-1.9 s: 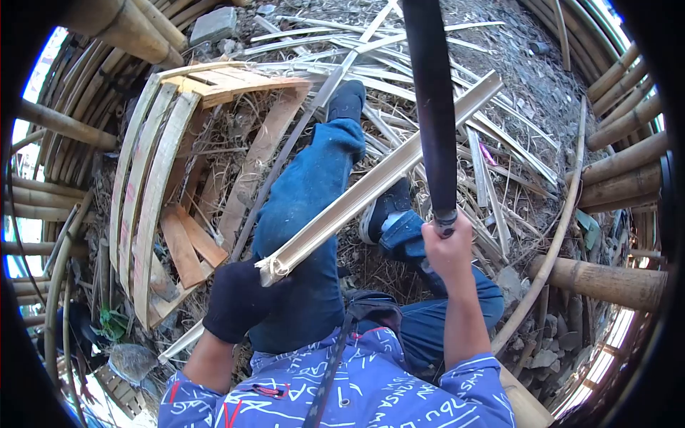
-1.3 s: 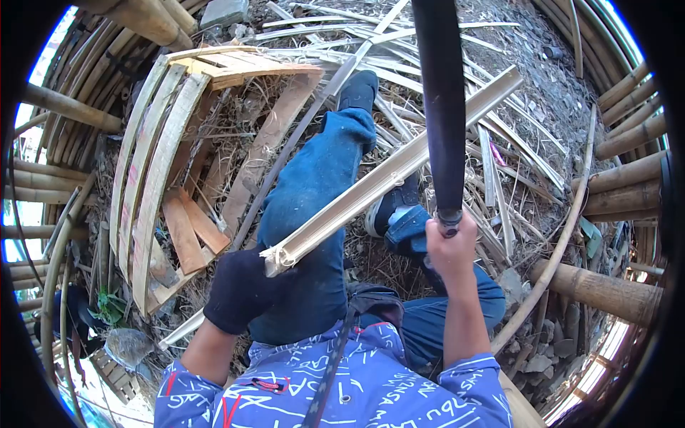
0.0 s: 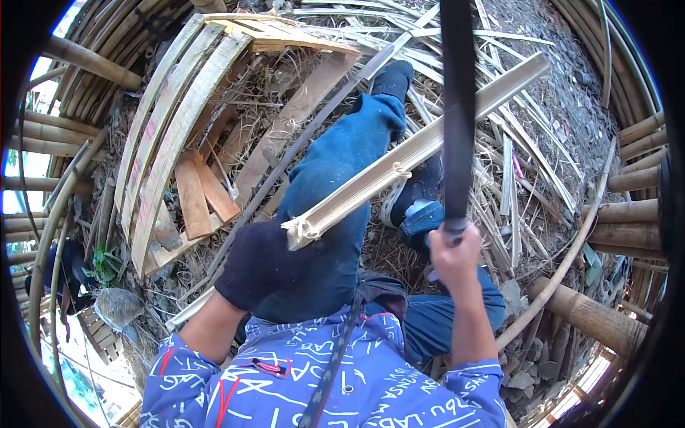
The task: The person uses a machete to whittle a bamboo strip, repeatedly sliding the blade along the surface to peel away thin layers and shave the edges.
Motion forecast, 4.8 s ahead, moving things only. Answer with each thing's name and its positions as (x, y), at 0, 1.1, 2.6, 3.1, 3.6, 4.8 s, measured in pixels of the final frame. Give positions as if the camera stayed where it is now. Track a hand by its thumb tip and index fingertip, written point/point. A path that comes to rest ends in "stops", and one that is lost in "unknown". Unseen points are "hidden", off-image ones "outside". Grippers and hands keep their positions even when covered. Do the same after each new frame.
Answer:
machete with dark blade: (459, 112) (360, 135) (419, 112) (398, 121) (398, 118) (388, 129)
split bamboo strip with a node: (326, 214) (314, 219) (340, 200) (344, 200) (339, 200) (336, 190)
left hand: (314, 244)/(302, 232) (321, 246)/(303, 226) (316, 232)/(297, 220) (312, 234)/(292, 221) (311, 235)/(285, 226) (305, 231)/(283, 222)
right hand: (436, 232)/(435, 221) (414, 250)/(410, 237) (431, 234)/(435, 238) (439, 240)/(436, 231) (421, 243)/(422, 238) (400, 271)/(401, 265)

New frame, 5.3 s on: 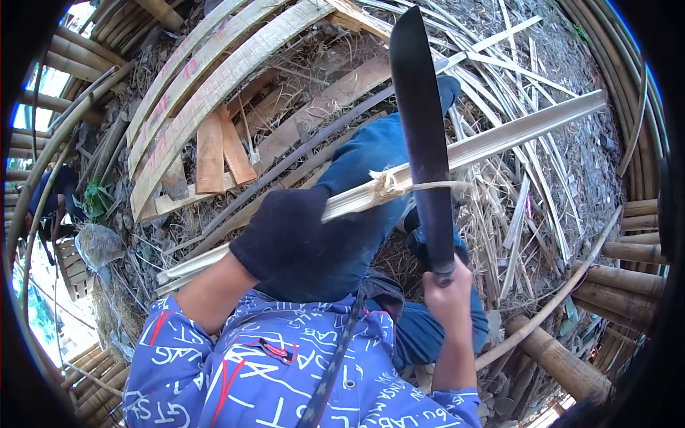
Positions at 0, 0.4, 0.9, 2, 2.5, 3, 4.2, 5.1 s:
machete with dark blade: (426, 150) (455, 138) (433, 135) (429, 147) (419, 151) (476, 161) (591, 351) (549, 273)
split bamboo strip with a node: (382, 187) (386, 185) (387, 183) (383, 182) (382, 187) (376, 178) (519, 133) (541, 215)
left hand: (341, 218)/(323, 203) (340, 216)/(322, 199) (344, 214)/(325, 197) (341, 217)/(322, 199) (339, 216)/(324, 198) (337, 210)/(320, 197) (535, 234)/(531, 201) (557, 181)/(556, 183)
right hand: (431, 268)/(433, 261) (443, 261)/(443, 247) (430, 262)/(429, 250) (431, 265)/(430, 253) (417, 285)/(422, 275) (424, 288)/(440, 288) (519, 362)/(525, 363) (476, 343)/(490, 333)

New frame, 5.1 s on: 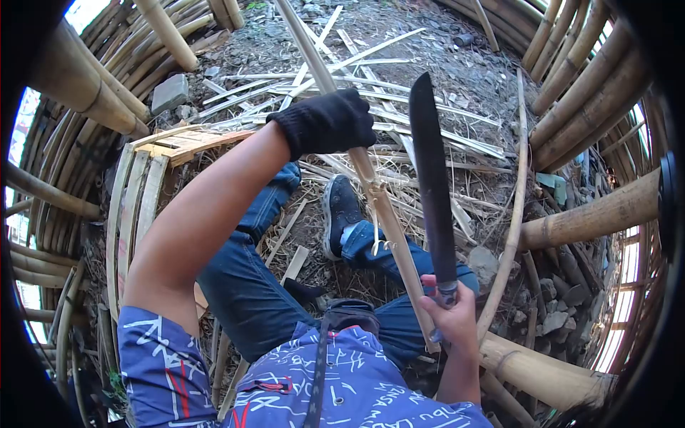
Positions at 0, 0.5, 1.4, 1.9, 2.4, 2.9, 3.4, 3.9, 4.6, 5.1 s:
machete with dark blade: (435, 193) (464, 171) (466, 184) (294, 203) (342, 155) (314, 175) (299, 189) (252, 233) (287, 176) (252, 226)
split bamboo strip with a node: (364, 169) (418, 150) (346, 126) (343, 174) (340, 203) (346, 185) (334, 196) (301, 192) (294, 183) (289, 182)
left hand: (357, 135)/(357, 137) (324, 126)/(313, 66) (326, 186)/(321, 198) (304, 249)/(300, 272) (322, 252)/(313, 272) (299, 258)/(289, 276) (283, 273)/(276, 289) (268, 270)/(266, 282) (282, 284)/(270, 287) (279, 283)/(262, 283)
right hand: (419, 296)/(429, 279) (413, 252)/(423, 252) (412, 274)/(420, 274) (351, 263)/(362, 258) (383, 229)/(392, 230) (378, 242)/(387, 230) (370, 251)/(377, 248) (334, 272)/(345, 272) (357, 244)/(366, 241) (353, 228)/(358, 228)

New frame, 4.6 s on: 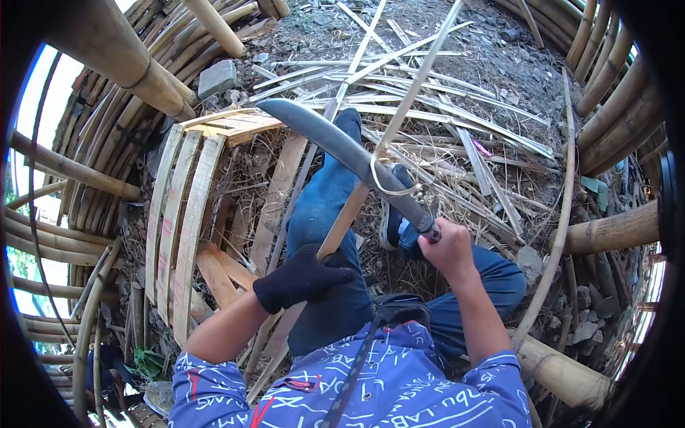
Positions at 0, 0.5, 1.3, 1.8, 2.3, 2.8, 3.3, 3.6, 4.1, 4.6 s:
machete with dark blade: (356, 160) (318, 209) (347, 153) (380, 130) (445, 164) (353, 140) (301, 166) (433, 116) (274, 159) (419, 147)
split bamboo strip with a node: (372, 166) (367, 165) (358, 161) (360, 159) (370, 153) (367, 159) (385, 163) (374, 158) (365, 160) (369, 154)
left hand: (353, 269)/(339, 273) (349, 269)/(331, 268) (352, 268)/(340, 262) (349, 270)/(336, 267) (330, 241)/(334, 268) (340, 257)/(327, 277) (342, 247)/(331, 277) (334, 246)/(322, 276) (337, 244)/(326, 272) (332, 237)/(321, 267)
right hand: (424, 233)/(434, 230) (422, 217)/(427, 217) (422, 213)/(428, 211) (433, 216)/(439, 218) (417, 256)/(430, 265) (416, 204)/(422, 205) (392, 232)/(399, 231) (428, 180)/(434, 188) (373, 218)/(381, 219) (414, 199)/(417, 200)

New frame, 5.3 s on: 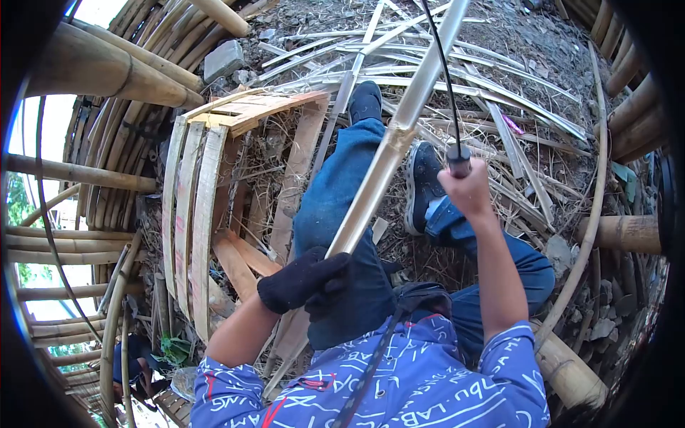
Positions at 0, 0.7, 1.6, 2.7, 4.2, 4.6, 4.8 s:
machete with dark blade: (446, 75) (490, 108) (319, 194) (511, 90) (533, 121) (403, 131) (421, 117)
split bamboo strip with a node: (393, 144) (430, 166) (431, 176) (445, 168) (432, 174) (437, 184) (435, 183)
left hand: (348, 250)/(331, 280) (373, 288)/(368, 291) (377, 285)/(373, 296) (378, 272)/(373, 281) (354, 285)/(348, 298) (366, 283)/(361, 293) (362, 294)/(360, 292)
right hand: (442, 170)/(448, 176) (398, 219)/(409, 221) (422, 274)/(434, 273) (519, 159)/(522, 165) (528, 159)/(532, 168) (463, 227)/(471, 224) (481, 193)/(486, 194)

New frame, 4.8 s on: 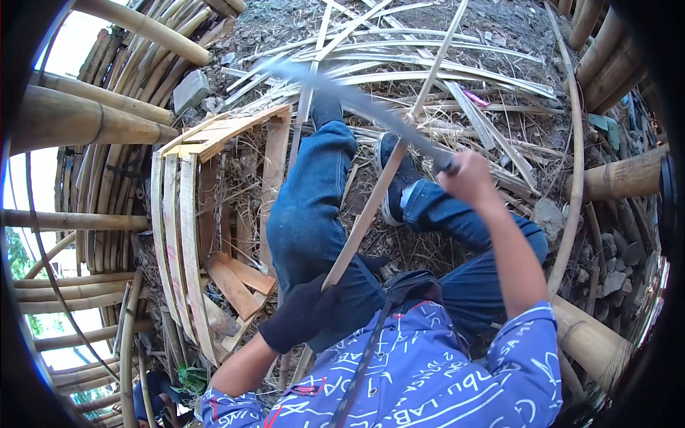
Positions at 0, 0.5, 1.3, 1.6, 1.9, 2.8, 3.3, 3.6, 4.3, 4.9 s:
machete with dark blade: (369, 109) (431, 124) (445, 105) (470, 109) (464, 107) (344, 198) (331, 200) (334, 211) (429, 122) (348, 243)
split bamboo strip with a node: (390, 169) (402, 168) (399, 221) (413, 225) (421, 223) (433, 191) (423, 190) (423, 184) (410, 182) (419, 180)
left hand: (336, 288)/(336, 287) (344, 272)/(344, 286) (364, 310)/(362, 320) (366, 319)/(360, 333) (379, 309)/(374, 332) (412, 279)/(408, 267) (412, 277)/(409, 262) (412, 277)/(395, 272) (408, 275)/(391, 270) (410, 268)/(396, 261)
right hand: (444, 170)/(451, 171) (443, 205)/(449, 208) (386, 234)/(391, 239) (411, 226)/(416, 229) (416, 228)/(422, 231) (425, 263)/(431, 259) (420, 249)/(428, 245) (435, 228)/(446, 227) (482, 194)/(493, 192) (448, 222)/(455, 213)

